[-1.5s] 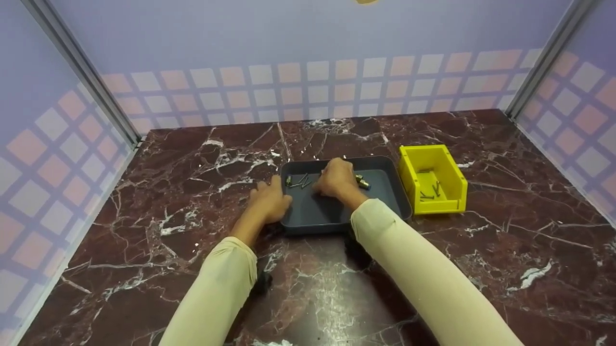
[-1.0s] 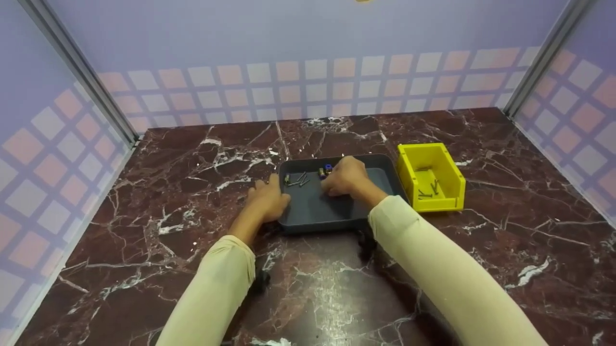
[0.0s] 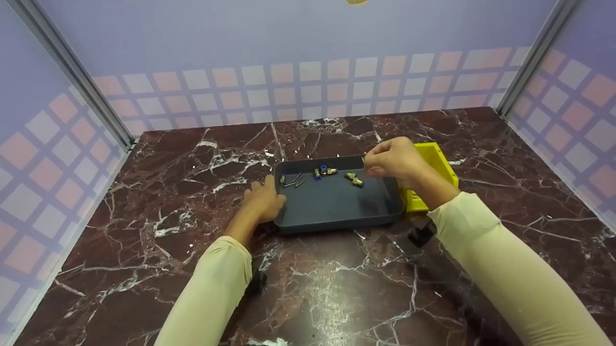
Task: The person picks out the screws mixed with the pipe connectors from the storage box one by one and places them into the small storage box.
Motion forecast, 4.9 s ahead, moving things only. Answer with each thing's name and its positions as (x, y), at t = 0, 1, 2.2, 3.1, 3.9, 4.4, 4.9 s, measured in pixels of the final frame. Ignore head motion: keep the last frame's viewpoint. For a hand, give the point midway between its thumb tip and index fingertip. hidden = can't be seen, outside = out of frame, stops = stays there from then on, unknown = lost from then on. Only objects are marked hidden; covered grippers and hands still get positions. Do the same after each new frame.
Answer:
small metal screw: (364, 161) (420, 157) hidden hidden hidden hidden hidden
right hand: (361, 159) (415, 150) (429, 151) (340, 156) (306, 173) (298, 175) (300, 178)

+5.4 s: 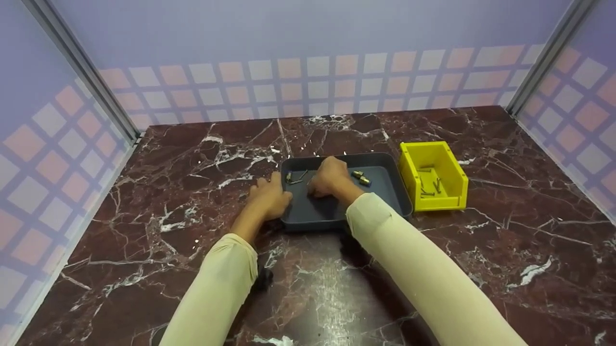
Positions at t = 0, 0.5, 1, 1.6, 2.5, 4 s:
small metal screw: (310, 193) (316, 183) (368, 165) (432, 155) hidden hidden
right hand: (310, 186) (324, 180) (364, 154) (423, 144) (435, 148) (341, 155)

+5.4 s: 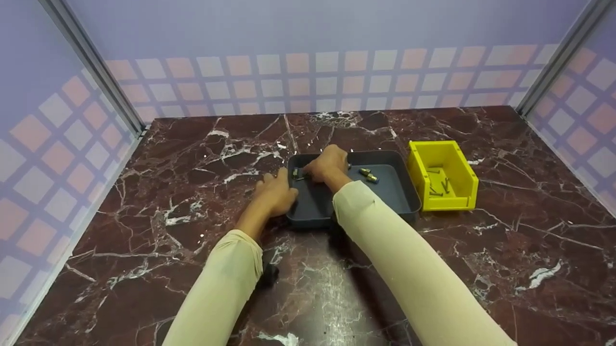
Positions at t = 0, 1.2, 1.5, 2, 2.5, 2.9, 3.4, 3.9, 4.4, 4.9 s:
small metal screw: hidden (324, 187) (337, 177) (391, 154) (436, 151) (449, 151) hidden hidden hidden hidden
right hand: (309, 165) (327, 178) (338, 170) (386, 144) (429, 141) (440, 144) (445, 146) (445, 145) (422, 142) (358, 147)

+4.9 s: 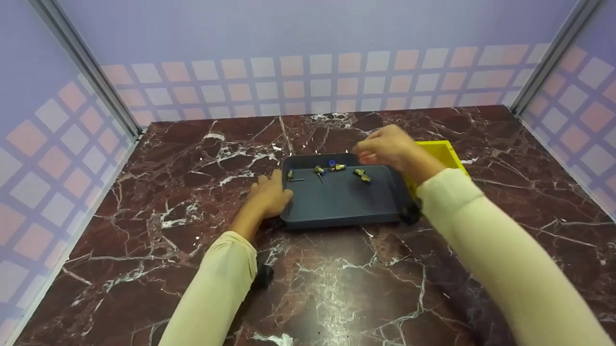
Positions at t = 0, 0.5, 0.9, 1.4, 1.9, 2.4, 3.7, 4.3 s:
small metal screw: (320, 179) (320, 179) (320, 181) (319, 183) (331, 184) (376, 159) (441, 158) hidden
right hand: (352, 148) (317, 167) (317, 173) (320, 177) (333, 175) (371, 150) (432, 150) (424, 149)

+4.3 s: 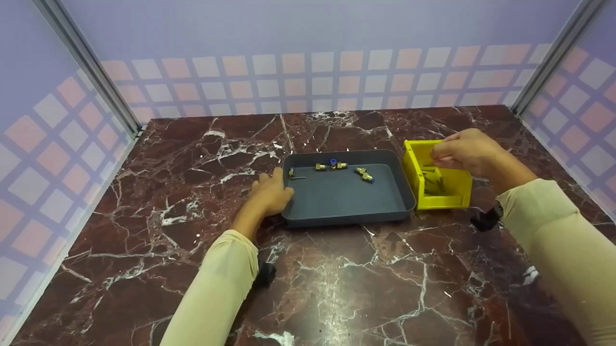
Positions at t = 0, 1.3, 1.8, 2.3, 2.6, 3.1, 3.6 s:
small metal screw: (298, 178) (298, 178) (297, 180) (308, 193) (327, 189) (396, 154) (447, 152)
right hand: (426, 148) (307, 159) (297, 173) (310, 185) (331, 182) (391, 147) (440, 147)

